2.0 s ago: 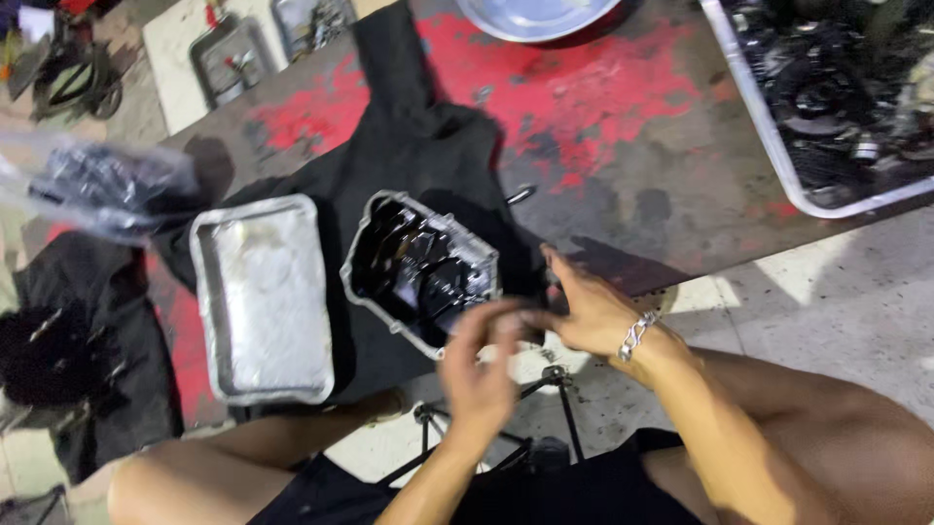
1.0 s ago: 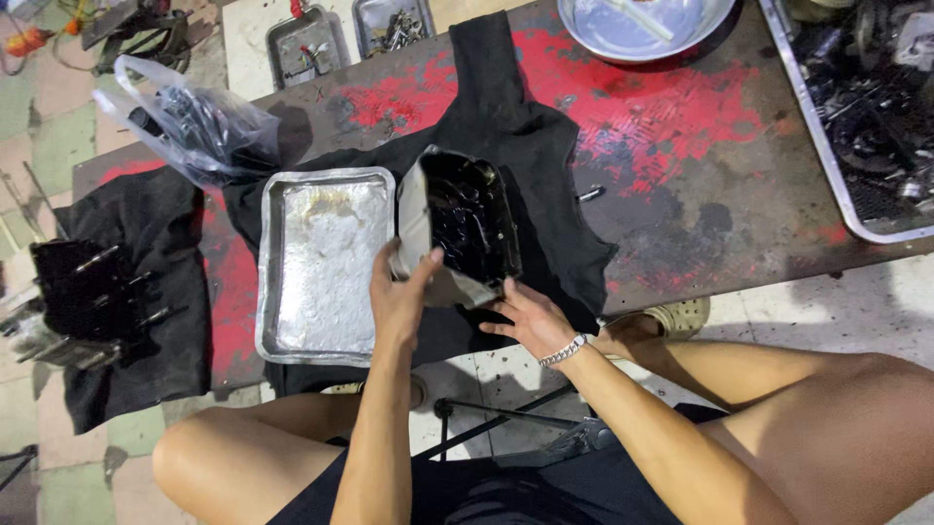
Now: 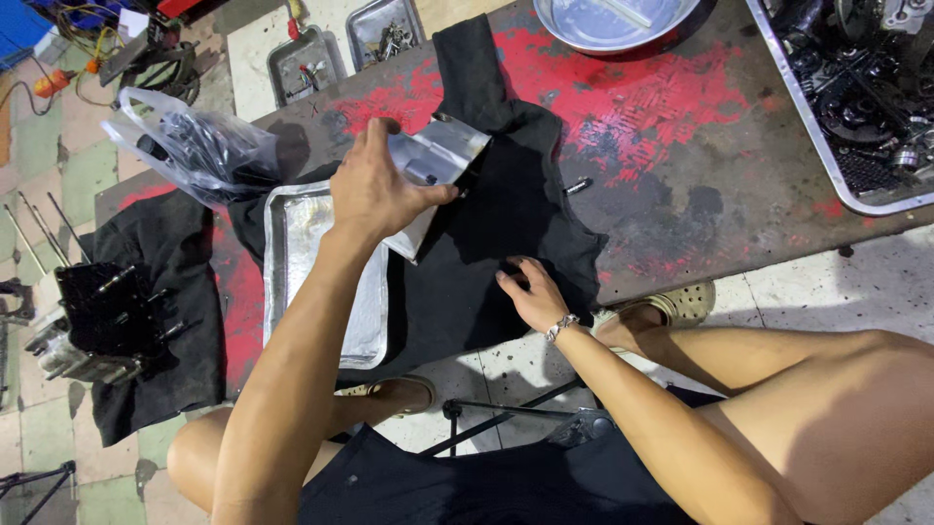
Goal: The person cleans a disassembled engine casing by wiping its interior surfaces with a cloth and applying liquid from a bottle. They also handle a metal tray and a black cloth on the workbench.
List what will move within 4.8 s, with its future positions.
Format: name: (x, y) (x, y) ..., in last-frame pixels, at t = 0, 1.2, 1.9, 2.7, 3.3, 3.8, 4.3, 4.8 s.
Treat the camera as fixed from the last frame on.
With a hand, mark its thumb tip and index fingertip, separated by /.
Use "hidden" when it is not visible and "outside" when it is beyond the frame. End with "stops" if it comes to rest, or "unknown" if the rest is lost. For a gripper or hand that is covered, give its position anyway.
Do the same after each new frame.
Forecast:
left hand: (451, 197)/(394, 131) (453, 226)/(414, 166) (444, 241)/(400, 186) (442, 238)/(395, 179) stops

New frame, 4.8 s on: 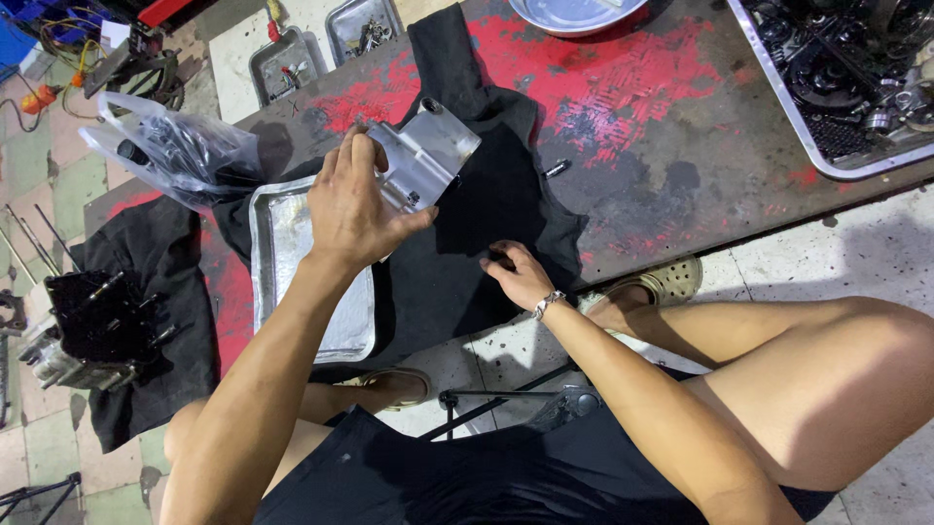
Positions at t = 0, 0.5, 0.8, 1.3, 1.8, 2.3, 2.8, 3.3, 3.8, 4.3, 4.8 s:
metal engine casing cover: (417, 163) (417, 163) (418, 165) (418, 166) (417, 169) (418, 170) (410, 170) (400, 185) (460, 246) (475, 243) (469, 228)
left hand: (428, 217)/(375, 164) (429, 218)/(375, 165) (431, 220)/(376, 166) (431, 221)/(376, 168) (430, 223)/(377, 170) (431, 222)/(377, 170) (432, 224)/(369, 174) (419, 234)/(353, 194) (407, 292)/(404, 302) (433, 301)/(437, 290) (401, 290)/(410, 289)
right hand: (482, 262)/(494, 246) (483, 262)/(495, 248) (482, 261)/(494, 247) (482, 263)/(494, 248) (483, 263)/(495, 247) (482, 263)/(495, 248) (484, 265)/(496, 250) (487, 263)/(499, 248) (532, 237)/(513, 245) (540, 225)/(532, 230) (560, 208)/(564, 200)

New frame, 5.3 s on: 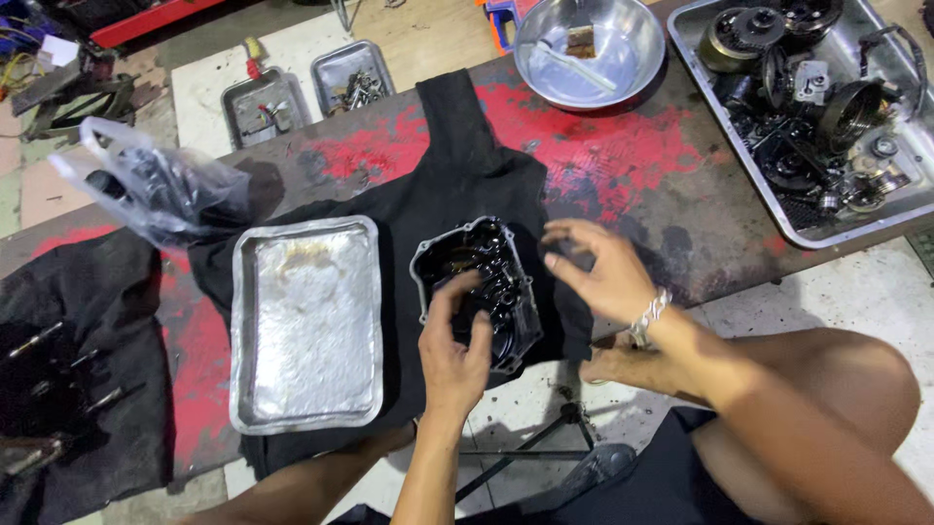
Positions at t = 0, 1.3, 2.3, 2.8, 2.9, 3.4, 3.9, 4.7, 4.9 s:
black cloth with sleeve: (423, 216) (423, 216) (423, 216) (423, 216) (423, 216) (423, 216) (423, 216) (450, 241) (477, 226)
small paintbrush: (581, 45) hidden (399, 300) (401, 310) (405, 333) stops
left hand: (480, 315)/(474, 286) (393, 323)/(385, 314) (360, 346)/(351, 349) (367, 339)/(361, 341) (368, 339)/(363, 340) (373, 342)/(367, 341) (375, 290)/(374, 292) (462, 108)/(470, 110) (510, 176)/(511, 149)
right hand: (553, 257)/(550, 227) (627, 80)/(640, 77) (408, 351)/(410, 316) (401, 367)/(392, 334) (394, 378)/(381, 344) (420, 379)/(415, 354) (565, 243)/(562, 218) (551, 194)/(560, 172) (564, 155)/(562, 142)

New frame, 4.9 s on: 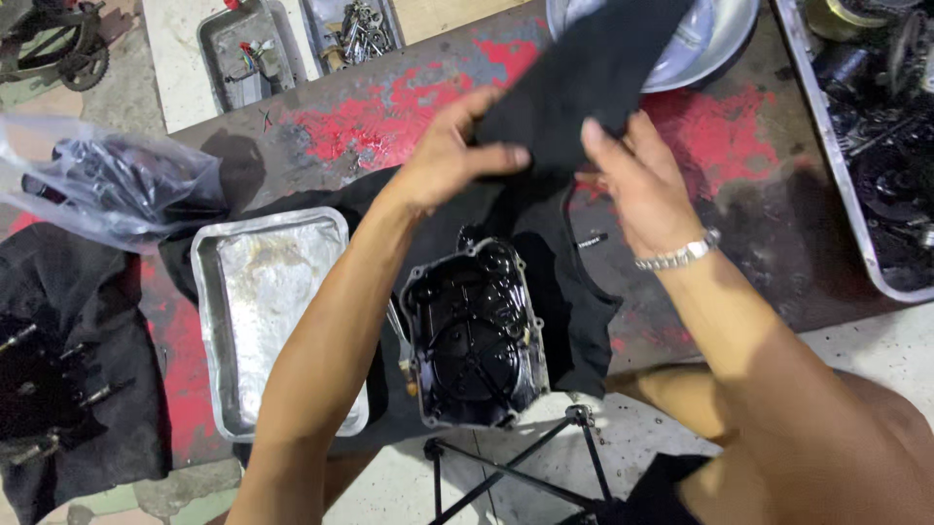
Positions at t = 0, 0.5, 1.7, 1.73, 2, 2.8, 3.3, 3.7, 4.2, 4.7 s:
black cloth with sleeve: (474, 211) (442, 216) (434, 203) (434, 203) (435, 204) (438, 208) (448, 209) (441, 213) (447, 215) (449, 218)
left hand: (518, 154)/(523, 111) (413, 257)/(394, 233) (443, 352)/(411, 328) (444, 353)/(411, 328) (444, 350)/(415, 324) (440, 344)/(416, 320) (441, 345)/(423, 321) (441, 346)/(424, 319) (439, 345)/(423, 318) (442, 342)/(437, 318)
right hand: (594, 132)/(594, 104) (653, 139)/(682, 91) (514, 285)/(507, 277) (514, 284)/(505, 277) (514, 273)/(506, 266) (500, 272)/(505, 266) (528, 277)/(530, 260) (540, 301)/(525, 286) (547, 319)/(537, 305) (548, 311)/(556, 307)

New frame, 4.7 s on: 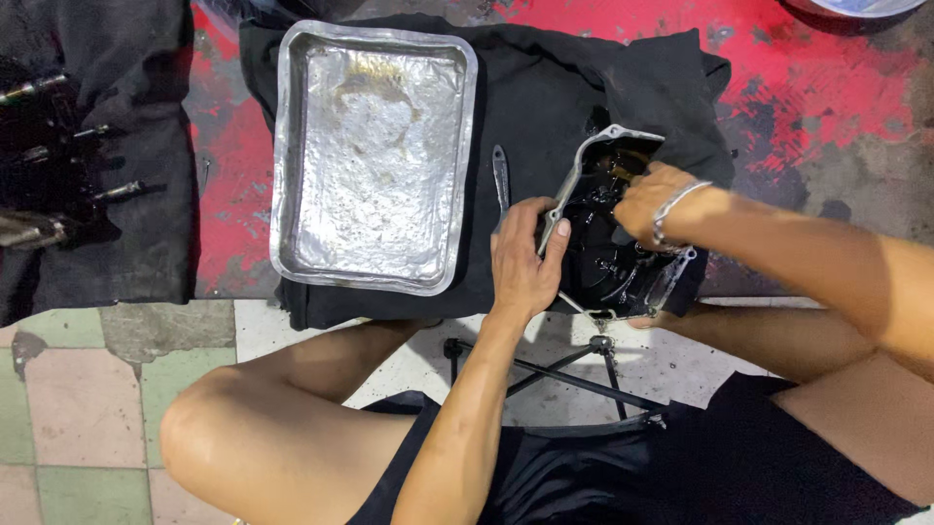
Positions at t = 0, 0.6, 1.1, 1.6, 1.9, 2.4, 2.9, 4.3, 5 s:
left hand: (566, 223)/(552, 202) (570, 224)/(550, 202) (574, 222)/(553, 202) stops
right hand: (644, 226)/(648, 225) (607, 274)/(599, 241) (591, 252)/(595, 246) (586, 240)/(592, 237) (588, 248)/(594, 245) (642, 223)/(638, 198) (606, 251)/(613, 248) (593, 276)/(591, 265) (609, 300)/(619, 291)

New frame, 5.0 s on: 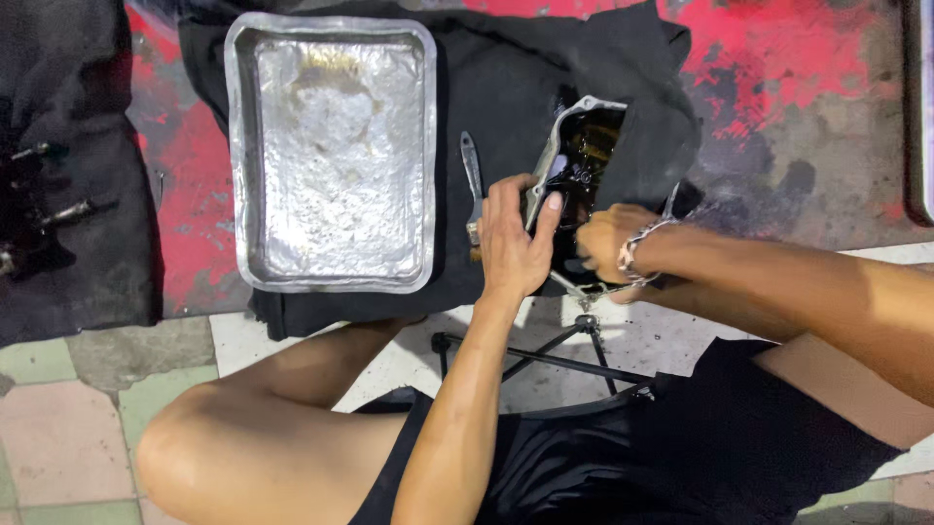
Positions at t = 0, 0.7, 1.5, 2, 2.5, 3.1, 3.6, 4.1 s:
metal engine casing cover: (598, 198) (598, 196) (607, 198) (648, 211) (648, 211) (648, 211) (598, 209) (597, 200)
black cloth with sleeve: (499, 102) (496, 101) (492, 101) (501, 86) (532, 87) (544, 103) (488, 113) (466, 120)
left hand: (554, 198)/(533, 179) (535, 196)/(531, 185) (532, 197)/(529, 185) (552, 160)/(534, 146) (711, 71)/outside (630, 9)/outside (603, 177)/(613, 157) (578, 206)/(598, 180)
right hand: (593, 271)/(601, 262) (616, 275)/(617, 260) (706, 92)/(714, 93) (808, 1)/(789, 26) outside (664, 92)/(653, 99) (642, 175)/(620, 159) (631, 204)/(624, 162)

